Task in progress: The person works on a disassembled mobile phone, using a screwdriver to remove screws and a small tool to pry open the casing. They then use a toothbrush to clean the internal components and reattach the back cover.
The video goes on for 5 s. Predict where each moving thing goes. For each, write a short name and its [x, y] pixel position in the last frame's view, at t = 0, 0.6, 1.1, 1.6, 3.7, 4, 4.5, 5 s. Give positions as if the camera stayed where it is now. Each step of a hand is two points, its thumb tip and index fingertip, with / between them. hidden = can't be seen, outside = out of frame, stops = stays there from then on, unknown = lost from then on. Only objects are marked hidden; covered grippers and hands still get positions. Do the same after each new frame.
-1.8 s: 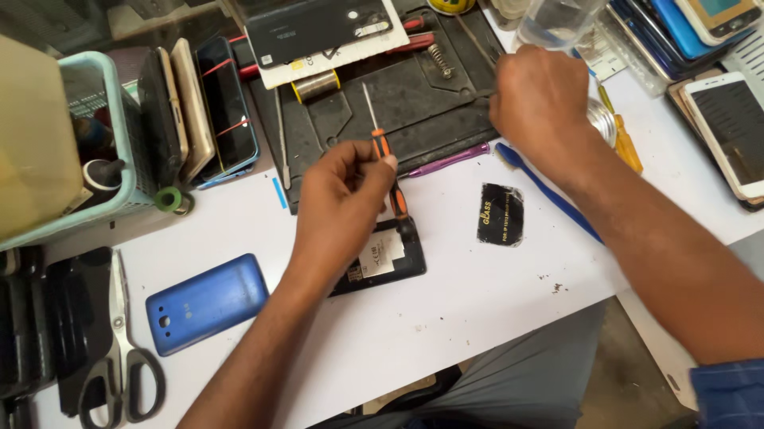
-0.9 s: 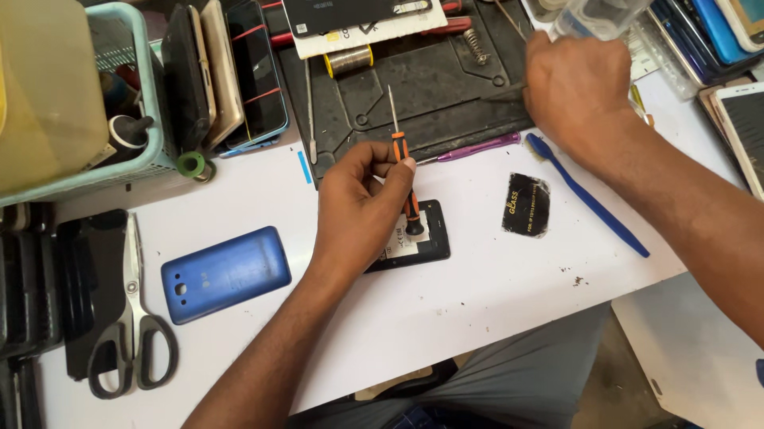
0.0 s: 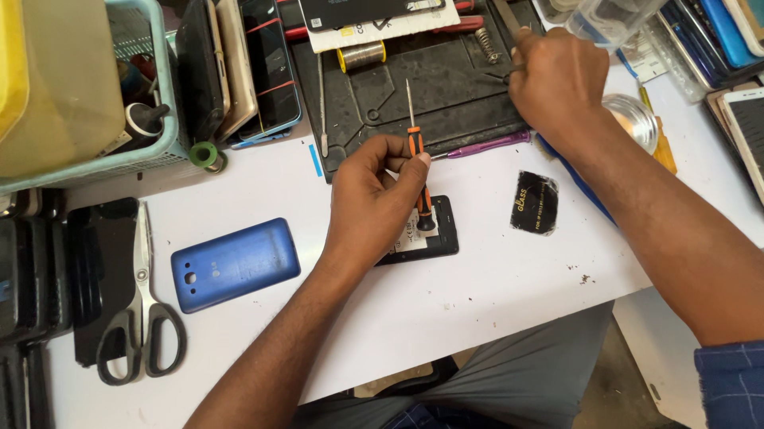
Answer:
orange and black screwdriver: [417, 149] [431, 140] [441, 139] [448, 138] [498, 116] stops
opened black phone with white label: [412, 234] [412, 234] [412, 234] [412, 234] [412, 234] [412, 234] [412, 234] [438, 220]
thin dark metal tweezers: [499, 77] [518, 65] [514, 40] [602, 5] [469, 111] stops
black phone panel on white card: [376, 13] [376, 13] [376, 13] [376, 13] [392, 16] [401, 22] [415, 56] [415, 56]
left hand: [424, 159]/[419, 160] [434, 150]/[429, 154] [447, 152]/[441, 153] [452, 151]/[446, 153] [454, 170]/[450, 160] [458, 174]/[450, 162] [401, 156]/[396, 147] [362, 194]/[366, 161]
right hand: [518, 55]/[518, 41] [528, 47]/[525, 28] [516, 25]/[517, 9] [566, 23]/[570, 29] outside [434, 57]/[424, 5] [472, 181]/[463, 153] [463, 251]/[437, 188]

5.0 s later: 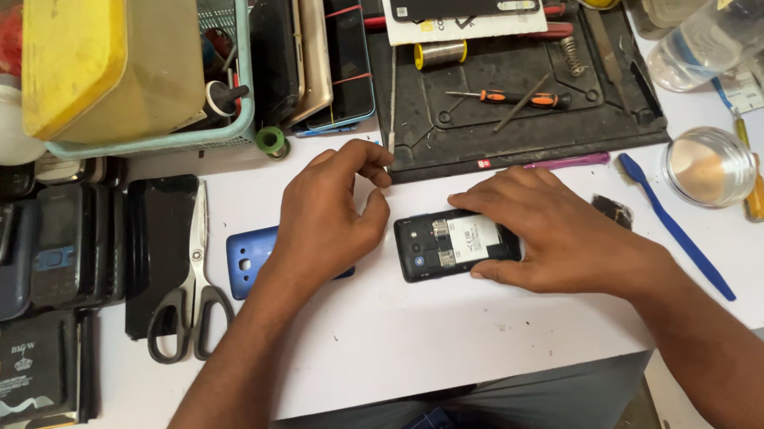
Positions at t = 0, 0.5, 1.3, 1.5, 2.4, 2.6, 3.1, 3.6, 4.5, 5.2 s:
opened black phone with white label: [457, 242] [453, 261] [453, 261] [453, 261] [453, 261] [453, 261] [453, 261] [467, 261] [474, 256] [477, 250]
left hand: [375, 197]/[385, 161] [369, 208]/[389, 178] [381, 218]/[398, 188] [382, 219]/[399, 189] [384, 205]/[398, 174] [386, 203]/[400, 170] [393, 204]/[408, 173] [416, 245]/[438, 206] [441, 279]/[440, 224] [464, 279]/[461, 205]
right hand: [479, 273]/[459, 199] [486, 152]/[477, 134] [470, 165]/[444, 150] [470, 169]/[445, 155] [483, 150]/[466, 141] [479, 162]/[453, 153] [466, 170]/[464, 155] [479, 129]/[490, 134] [531, 201]/[535, 195] [524, 219]/[521, 213]

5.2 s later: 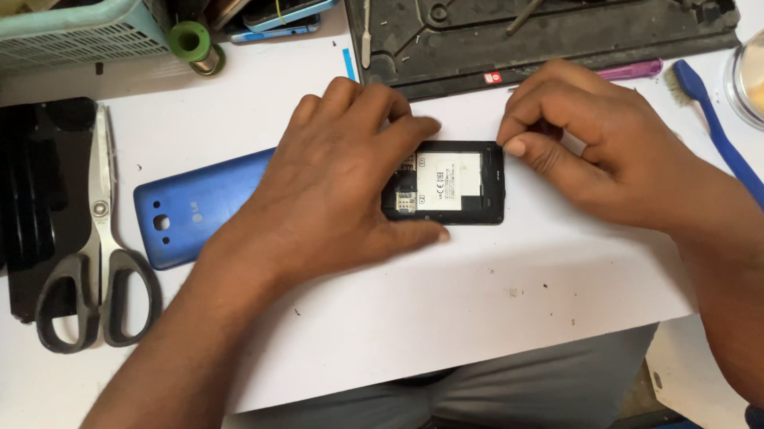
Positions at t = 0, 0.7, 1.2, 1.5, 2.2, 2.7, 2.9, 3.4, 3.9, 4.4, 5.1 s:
purple screwdriver: [615, 74] [615, 74] [615, 74] [615, 74] [615, 74] [615, 74] [615, 74] [615, 74] [596, 63] [608, 76] [628, 104]
opened black phone with white label: [436, 182] [414, 163] [416, 165] [418, 162] [423, 158] [435, 146] [445, 140] [461, 134] [466, 133] [454, 141] [513, 145]
left hand: [431, 236]/[426, 131] [440, 186]/[414, 114] [443, 189]/[418, 122] [442, 192]/[417, 118] [442, 190]/[417, 114] [451, 177]/[424, 105] [460, 176]/[434, 102] [460, 171]/[441, 100] [464, 167]/[445, 87] [460, 173]/[438, 95] [498, 116]/[498, 104]
right hand: [515, 152]/[511, 145] [501, 171]/[493, 166] [501, 175]/[492, 163] [500, 173]/[493, 162] [490, 172]/[492, 160] [493, 147]/[487, 137] [487, 159]/[482, 142] [483, 155]/[490, 142] [562, 78]/[555, 59] [582, 78]/[583, 60] [563, 117]/[523, 102]

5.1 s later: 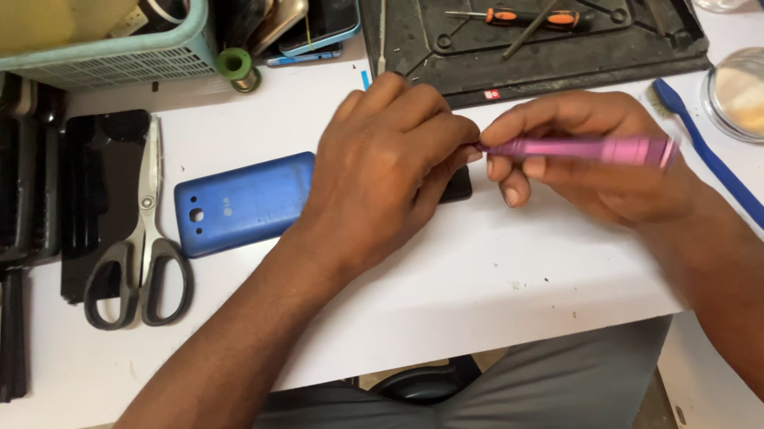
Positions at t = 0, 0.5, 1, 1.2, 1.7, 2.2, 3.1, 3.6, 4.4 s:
purple screwdriver: [573, 148] [591, 91] [543, 123] [541, 124] [539, 130] [555, 129] [542, 134] [526, 146] [505, 172]
opened black phone with white label: [454, 185] [435, 170] [436, 169] [436, 169] [439, 168] [404, 164] [412, 163] [456, 154] [459, 157]
left hand: [469, 153]/[468, 142] [441, 197]/[447, 139] [442, 198]/[446, 147] [444, 197]/[447, 145] [447, 193]/[456, 147] [489, 185]/[485, 171] [448, 180]/[488, 111] [449, 179]/[455, 122] [452, 180]/[460, 125]
right hand: [532, 155]/[495, 140] [538, 139]/[538, 115] [499, 160]/[498, 138] [507, 163]/[504, 140] [496, 171]/[500, 150] [481, 171]/[527, 173] [507, 163]/[528, 135] [519, 167]/[543, 149] [539, 169]/[601, 142]

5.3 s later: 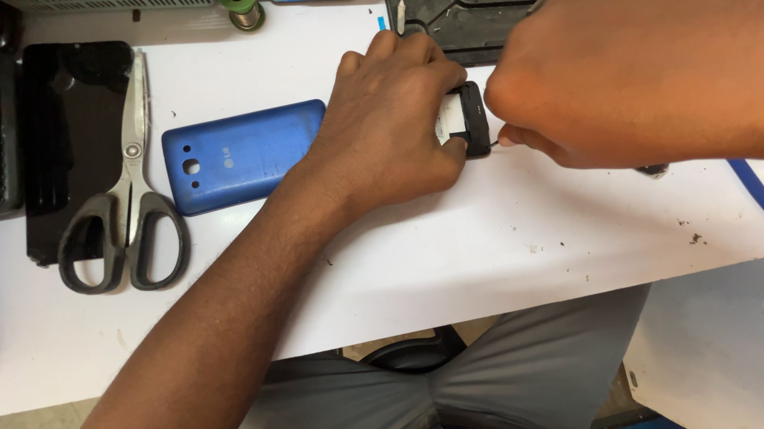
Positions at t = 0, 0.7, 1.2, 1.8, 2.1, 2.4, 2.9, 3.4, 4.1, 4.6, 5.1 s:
purple screwdriver: [495, 143] [491, 89] [446, 38] outside outside outside outside outside outside outside outside
opened black phone with white label: [454, 122] [414, 101] stops
left hand: [449, 150]/[451, 88] [479, 108]/[490, 80] outside outside outside outside/[396, 3] outside [390, 7]/[380, 8] [707, 31]/[694, 21] outside outside
right hand: [531, 138]/[582, 130] [505, 96]/[525, 78] [489, 16]/outside [483, 38]/[465, 23] [456, 30]/[468, 21] [470, 16]/[490, 30] [443, 45]/[446, 28] [444, 24]/[461, 14] outside outside outside

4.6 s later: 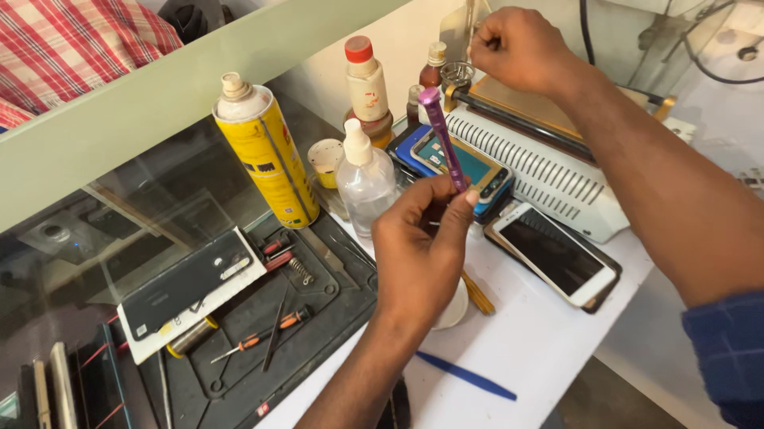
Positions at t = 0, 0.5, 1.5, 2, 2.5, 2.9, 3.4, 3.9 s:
purple screwdriver: [446, 145] [382, 256] [417, 369] [410, 359] [349, 283] [355, 297] [349, 317] [361, 294]
left hand: [471, 197]/[468, 191] [406, 309]/[405, 294] outside/[249, 411] outside/[278, 405] [235, 425]/[227, 415] outside/[223, 407] [237, 419]/[232, 407] [239, 421]/[232, 409]
right hand: [460, 54]/[470, 53] [462, 46]/[477, 51] [399, 377]/[384, 376] [393, 370]/[389, 365] [333, 296]/[339, 289] [336, 310]/[338, 301] [337, 329]/[330, 319] [348, 296]/[347, 289]

